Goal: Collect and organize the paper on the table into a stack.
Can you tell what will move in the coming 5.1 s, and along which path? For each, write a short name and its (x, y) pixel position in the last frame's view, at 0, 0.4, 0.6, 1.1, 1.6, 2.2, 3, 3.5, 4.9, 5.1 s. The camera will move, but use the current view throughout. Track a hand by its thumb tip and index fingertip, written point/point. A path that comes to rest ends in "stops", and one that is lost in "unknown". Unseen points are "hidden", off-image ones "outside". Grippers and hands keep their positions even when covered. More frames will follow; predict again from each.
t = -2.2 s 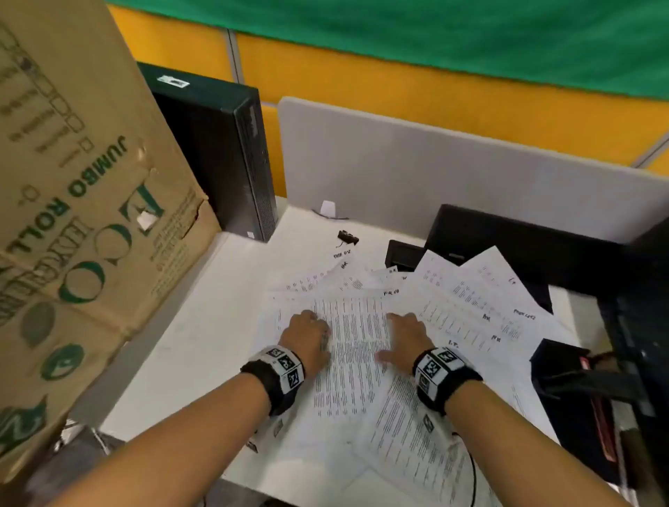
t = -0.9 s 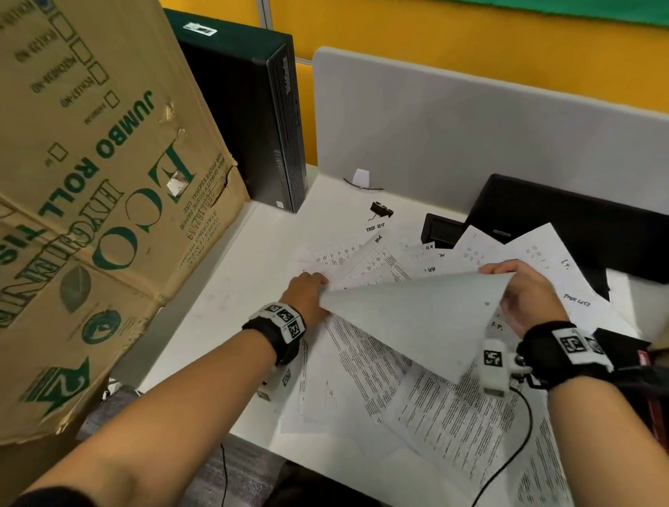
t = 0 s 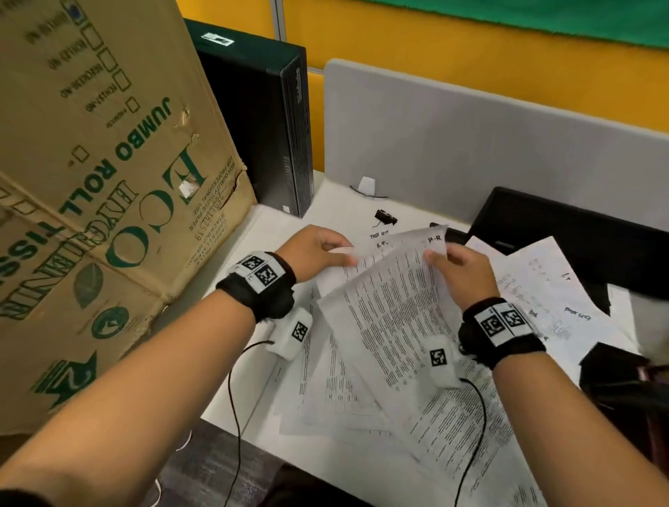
stack of printed paper: (402, 335) (370, 285) (335, 280) (316, 299) (313, 266) (377, 286) (378, 301) (388, 332) (437, 315) (439, 314)
printed paper sheet: hidden hidden (419, 314) (401, 311) (497, 192) (494, 231) (473, 239) (449, 249) hidden hidden
left hand: (358, 258)/(355, 257) (341, 292)/(339, 280) (304, 282)/(305, 276) (287, 298)/(285, 291) (278, 265)/(276, 253) (336, 270)/(343, 257) (343, 272)/(351, 265) (346, 295)/(349, 286) (348, 315)/(330, 294) (360, 305)/(342, 288)
right hand: (429, 250)/(423, 251) (427, 236)/(424, 233) (422, 264)/(436, 248) (420, 286)/(419, 283) (561, 193)/(558, 187) (546, 219)/(538, 203) (528, 218)/(515, 202) (511, 241)/(499, 238) (478, 328)/(495, 319) (472, 327)/(482, 324)

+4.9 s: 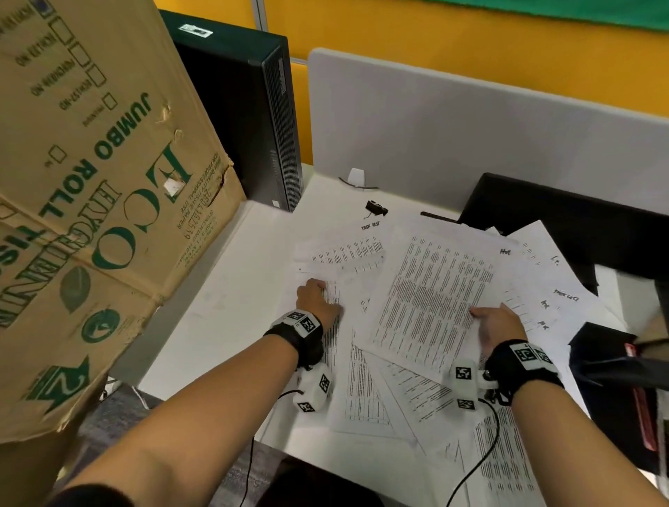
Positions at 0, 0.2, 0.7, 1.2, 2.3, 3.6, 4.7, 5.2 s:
stack of printed paper: (431, 303) (432, 302) (434, 306) (451, 305) (446, 309) (394, 319) (409, 321) (386, 293)
printed paper sheet: hidden hidden (369, 290) (381, 283) (320, 205) hidden hidden hidden
printed paper sheet: hidden hidden hidden hidden hidden (323, 326) (287, 197) hidden
left hand: (342, 307)/(324, 287) (354, 297)/(336, 281) (362, 275)/(355, 281) (357, 235)/(354, 248) (261, 182)/(267, 184) (299, 294)/(296, 287) (226, 156)/(230, 150) (329, 260)/(327, 245)
right hand: (471, 314)/(487, 304) (465, 314)/(475, 310) (467, 317)/(473, 305) (491, 319)/(505, 310) (491, 318)/(500, 309) (445, 312)/(442, 301) (458, 319)/(461, 311) (463, 316)/(459, 294)

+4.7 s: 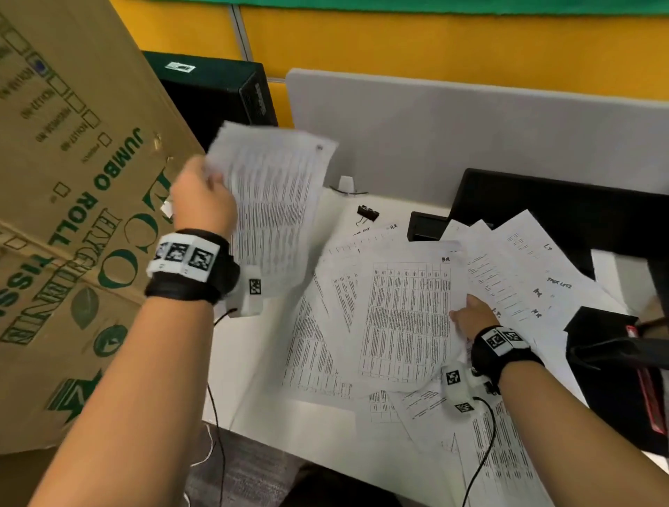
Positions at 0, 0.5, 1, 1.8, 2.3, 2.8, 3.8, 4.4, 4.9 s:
stack of printed paper: (406, 319) (377, 292) (391, 309) (427, 306) (427, 312) (425, 314) (453, 294) (391, 306) (400, 306)
printed paper sheet: hidden hidden hidden hidden (354, 274) (352, 272) (355, 179) hidden hidden
left hand: (209, 177)/(214, 171) (319, 265)/(317, 250) (340, 268)/(330, 259) (328, 283)/(315, 271) (346, 276)/(330, 270) (346, 271)/(333, 260) (309, 180)/(257, 131) (343, 275)/(337, 262) (306, 261)/(306, 243)
right hand: (453, 313)/(456, 305) (455, 309)/(450, 288) (448, 293)/(436, 293) (474, 318)/(476, 306) (468, 321)/(477, 313) (466, 322)/(471, 314) (496, 307)/(509, 292) (451, 298)/(445, 291) (440, 298)/(439, 289)

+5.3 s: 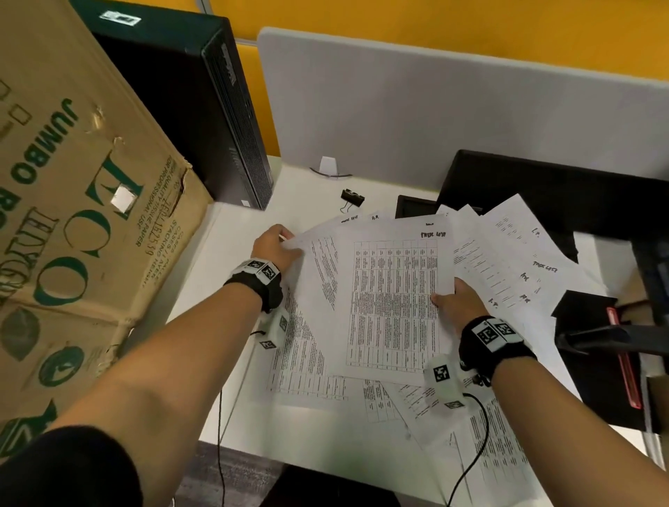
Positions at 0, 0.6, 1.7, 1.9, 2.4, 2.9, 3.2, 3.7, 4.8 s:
stack of printed paper: (392, 301) (399, 299) (391, 301) (390, 302) (408, 304) (416, 300) (415, 299) (417, 304) (418, 293)
printed paper sheet: hidden hidden hidden hidden (316, 326) (331, 285) (334, 282) (332, 283) (409, 287)
left hand: (299, 249)/(292, 242) (304, 264)/(302, 261) (332, 263)/(330, 253) (334, 272)/(324, 250) (293, 299)/(268, 277) (313, 258)/(309, 261) (338, 251)/(318, 251) (330, 263)/(324, 266) (371, 239)/(371, 238)
right hand: (434, 294)/(433, 286) (439, 297)/(440, 288) (445, 295)/(436, 284) (434, 284)/(424, 282) (446, 301)/(445, 291) (450, 299)/(452, 289) (452, 298)/(453, 287) (456, 301)/(455, 291) (492, 304)/(495, 283)

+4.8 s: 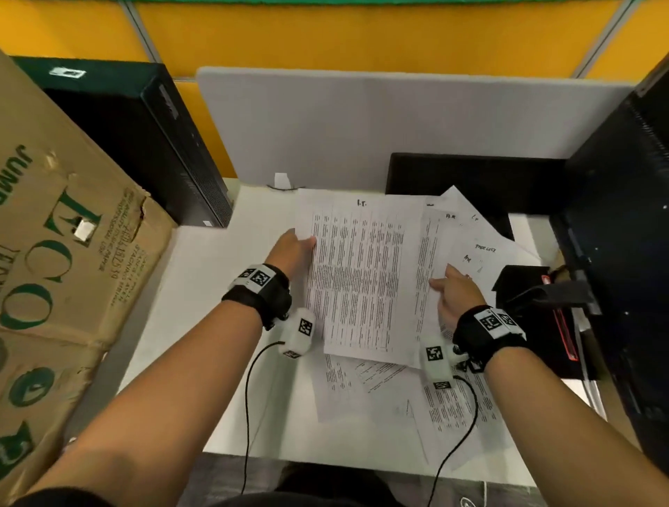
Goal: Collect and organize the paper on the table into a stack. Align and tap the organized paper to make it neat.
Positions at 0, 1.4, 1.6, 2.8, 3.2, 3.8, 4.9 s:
stack of printed paper: (366, 282) (358, 251) (359, 252) (355, 257) (355, 243) (221, 307) (223, 293)
bunch of printed sheets: (382, 376) (382, 376) (382, 376) (382, 376) (382, 376) (382, 376) (375, 292)
left hand: (315, 238)/(317, 238) (322, 224)/(304, 225) (301, 208)/(301, 229) (307, 251)/(301, 236) (301, 260)/(302, 257) (179, 311)/(165, 299) (339, 275)/(342, 273)
right hand: (431, 284)/(435, 266) (402, 225)/(412, 226) (416, 207)/(411, 223) (409, 259)/(407, 237) (400, 266)/(395, 247) (431, 301)/(445, 275) (454, 269)/(462, 255)

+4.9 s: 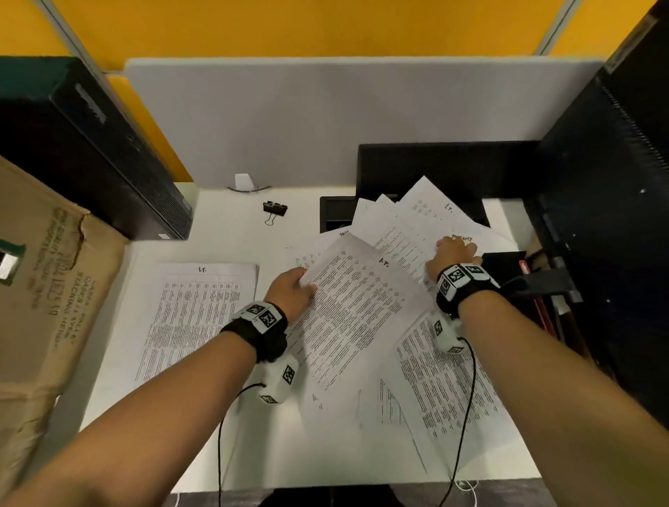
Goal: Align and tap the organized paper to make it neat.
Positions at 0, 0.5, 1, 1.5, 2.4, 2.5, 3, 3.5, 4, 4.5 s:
bunch of printed sheets: (350, 314) (356, 309) (351, 292) (339, 309) (347, 288) (351, 279) (365, 254) (351, 263) (335, 314) (323, 308)
printed paper sheet: hidden hidden (406, 243) (376, 252) (402, 238) (405, 231) (426, 191) hidden hidden hidden
printed paper sheet: (444, 382) (444, 382) (444, 382) (444, 382) (444, 382) (444, 382) (444, 382) (444, 382) (444, 382) (429, 370)
left hand: (313, 282)/(317, 280) (323, 273)/(323, 260) (294, 268)/(295, 245) (291, 282)/(294, 277) (302, 270)/(303, 264) (306, 262)/(306, 257) (309, 224)/(311, 207) (284, 220)/(283, 211) (293, 301)/(282, 296) (275, 289)/(275, 276)
right hand: (432, 263)/(440, 247) (401, 259)/(404, 257) (441, 266)/(456, 246) (421, 260)/(420, 259) (452, 215)/(448, 215) (456, 202)/(444, 192) (460, 159)/(461, 149) (434, 198)/(425, 182) (378, 297)/(377, 278) (448, 296)/(458, 271)

